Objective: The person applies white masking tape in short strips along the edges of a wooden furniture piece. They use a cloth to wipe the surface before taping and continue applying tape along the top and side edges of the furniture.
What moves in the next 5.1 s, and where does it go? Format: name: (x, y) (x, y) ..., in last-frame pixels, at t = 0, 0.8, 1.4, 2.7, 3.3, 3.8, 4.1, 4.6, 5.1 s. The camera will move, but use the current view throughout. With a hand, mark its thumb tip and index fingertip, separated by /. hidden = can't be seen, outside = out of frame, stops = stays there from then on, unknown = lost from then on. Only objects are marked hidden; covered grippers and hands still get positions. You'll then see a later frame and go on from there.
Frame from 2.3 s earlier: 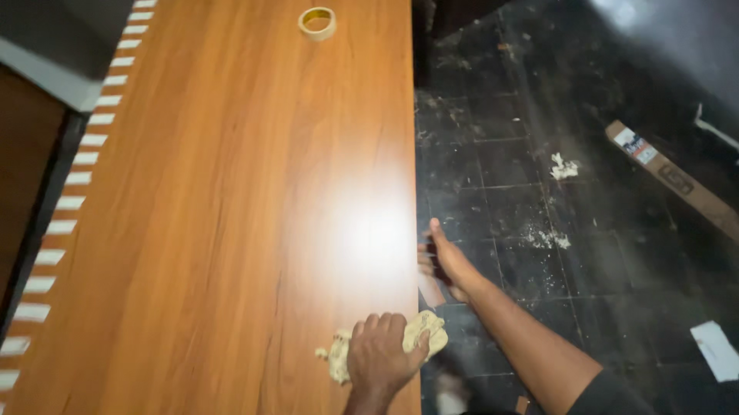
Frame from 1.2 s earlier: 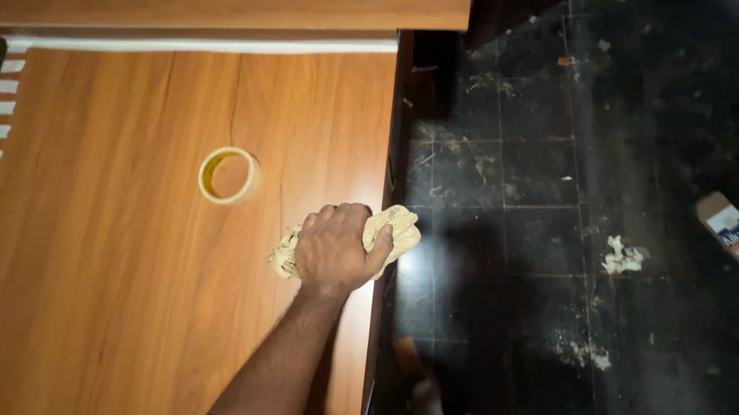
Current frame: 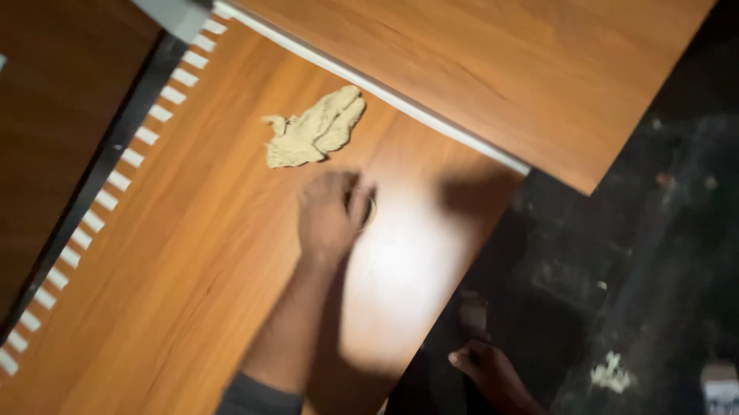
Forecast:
roll of masking tape: (358, 207) outside outside outside outside outside outside outside outside
left hand: (364, 191)/(346, 171) outside outside outside outside outside outside outside outside
right hand: (454, 357)/(460, 364) outside outside outside outside outside outside outside outside

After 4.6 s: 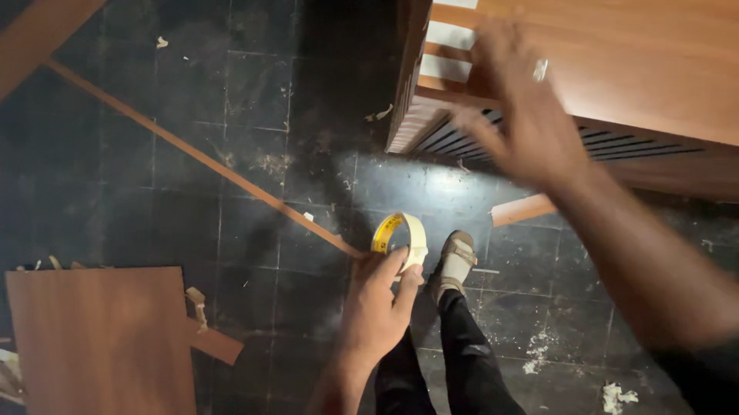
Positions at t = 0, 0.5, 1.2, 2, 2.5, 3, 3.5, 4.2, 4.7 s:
roll of masking tape: (400, 242) (401, 231) (427, 240) (422, 158) (427, 165) (444, 203) (457, 189) (439, 170) (448, 170)
left hand: (418, 271)/(410, 253) (417, 257)/(414, 240) (444, 271)/(437, 247) (421, 166)/(430, 162) (426, 151)/(434, 167) (438, 181)/(449, 190) (471, 210)/(476, 198) (441, 153)/(453, 176) (445, 153)/(456, 172)
right hand: (445, 145)/(461, 66) (476, 327)/(479, 297) (446, 224)/(439, 217) (435, 75)/(461, 38) (423, 139)/(438, 64) (424, 145)/(437, 62) (461, 202)/(465, 166) (454, 108)/(467, 70) (443, 148)/(458, 72)

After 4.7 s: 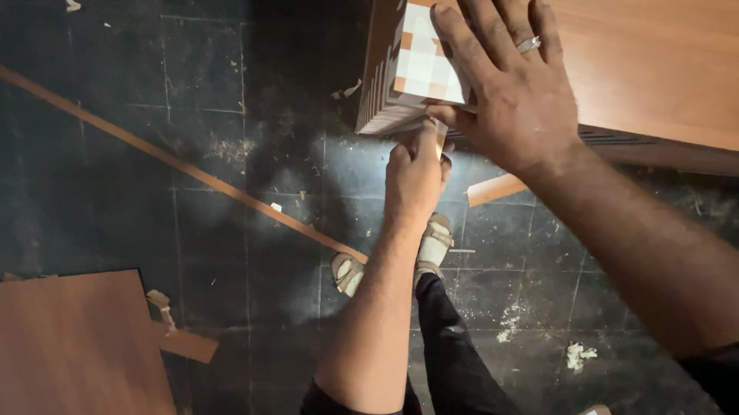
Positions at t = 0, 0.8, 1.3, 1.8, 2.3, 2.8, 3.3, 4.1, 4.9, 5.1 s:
roll of masking tape: (438, 141) (466, 171) (415, 139) (418, 122) (425, 146) (436, 117) (458, 192) (434, 173) (474, 135) (471, 130)
left hand: (433, 120)/(446, 142) (487, 195)/(483, 184) (425, 150)/(432, 150) (425, 134)/(436, 158) (425, 124)/(437, 152) (430, 80)/(445, 110) (464, 178)/(455, 202) (446, 184)/(441, 179) (488, 141)/(488, 151) (478, 142)/(490, 144)
right hand: (433, 113)/(451, 9) (477, 122)/(488, 125) (434, 15)/(444, 18) (426, 127)/(426, 26) (441, 97)/(459, 9) (442, 86)/(472, 7) (465, 78)/(469, 12) (506, 80)/(531, 15) outside outside

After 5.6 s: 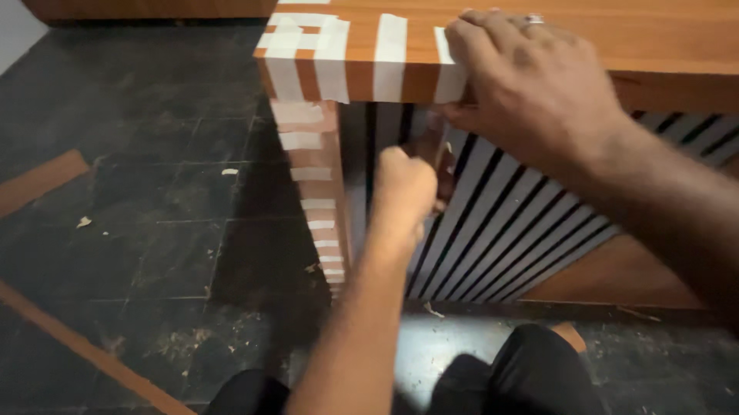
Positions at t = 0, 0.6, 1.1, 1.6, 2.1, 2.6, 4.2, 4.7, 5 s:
roll of masking tape: (439, 167) (446, 232) (461, 234) (489, 158) (482, 175) (494, 166) (503, 197) (516, 191) (499, 277)
left hand: (430, 122)/(444, 165) (443, 204)/(458, 208) (487, 265)/(483, 244) (503, 152)/(504, 176) (483, 154)/(495, 190) (489, 123)/(500, 165) (508, 167)/(521, 201) (496, 155)/(510, 187) (500, 260)/(501, 262)
right hand: (441, 122)/(462, 27) (439, 106)/(463, 33) (498, 208)/(508, 124) (523, 32)/(537, 33) (502, 34)/(529, 39) (493, 123)/(518, 32) (522, 95)/(513, 70) (527, 148)/(564, 69) (525, 130)/(556, 62)

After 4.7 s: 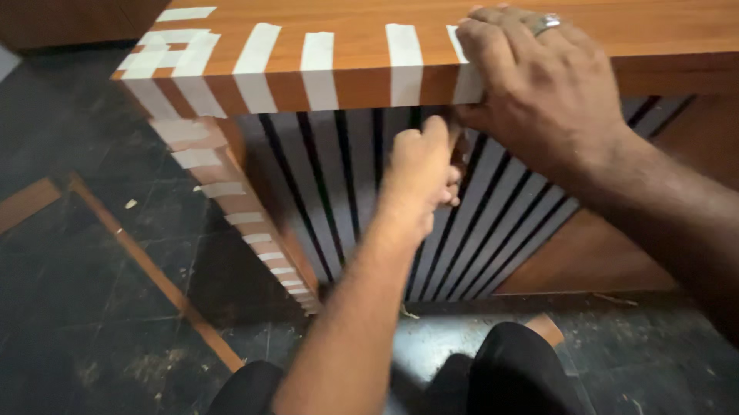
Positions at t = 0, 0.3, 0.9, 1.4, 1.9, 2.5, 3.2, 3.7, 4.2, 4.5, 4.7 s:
roll of masking tape: (457, 156) (466, 245) (494, 164) (477, 117) (463, 172) (489, 162) (474, 278) (451, 282) (437, 230) (434, 216) (449, 197)
left hand: (432, 121)/(452, 152) (465, 227)/(467, 230) (514, 211)/(522, 197) (500, 114)/(515, 149) (459, 132)/(485, 172) (457, 139)/(481, 155) (474, 263)/(480, 293) (456, 266)/(454, 303) (452, 268)/(461, 246) (462, 264)/(444, 265) (473, 210)/(474, 234)
right hand: (455, 108)/(471, 17) (454, 89)/(467, 11) (513, 189)/(519, 119) (458, 1)/outside (450, 64)/(461, 2) (471, 101)/(488, 22) (428, 65)/(425, 42) (407, 42)/(406, 33) (473, 252)/(466, 212) (474, 235)/(474, 207) (508, 126)/(539, 117)

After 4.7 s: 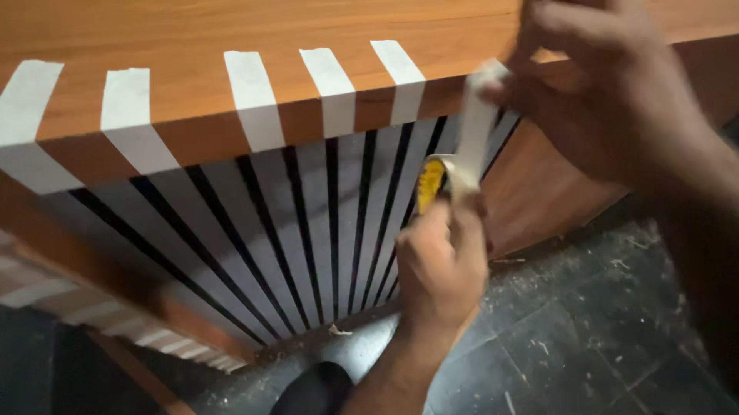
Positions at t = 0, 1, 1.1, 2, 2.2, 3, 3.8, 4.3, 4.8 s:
roll of masking tape: (447, 190) (531, 140) (534, 147) (621, 140) (629, 122) (575, 165) (572, 213) (564, 157) (534, 212)
left hand: (482, 200)/(482, 224) (521, 101)/(540, 144) (519, 95)/(540, 130) (700, 173)/(657, 176) (690, 120)/(665, 147) (565, 120)/(585, 166) (614, 221)/(597, 232) (596, 174)/(592, 200) (578, 252)/(567, 248)
right hand: (498, 95)/(530, 79) (549, 85)/outside (551, 91)/outside (643, 135)/(667, 103) (656, 0)/outside (593, 107)/outside (591, 80)/(584, 11) (615, 64)/(639, 46) (599, 174)/(606, 189)

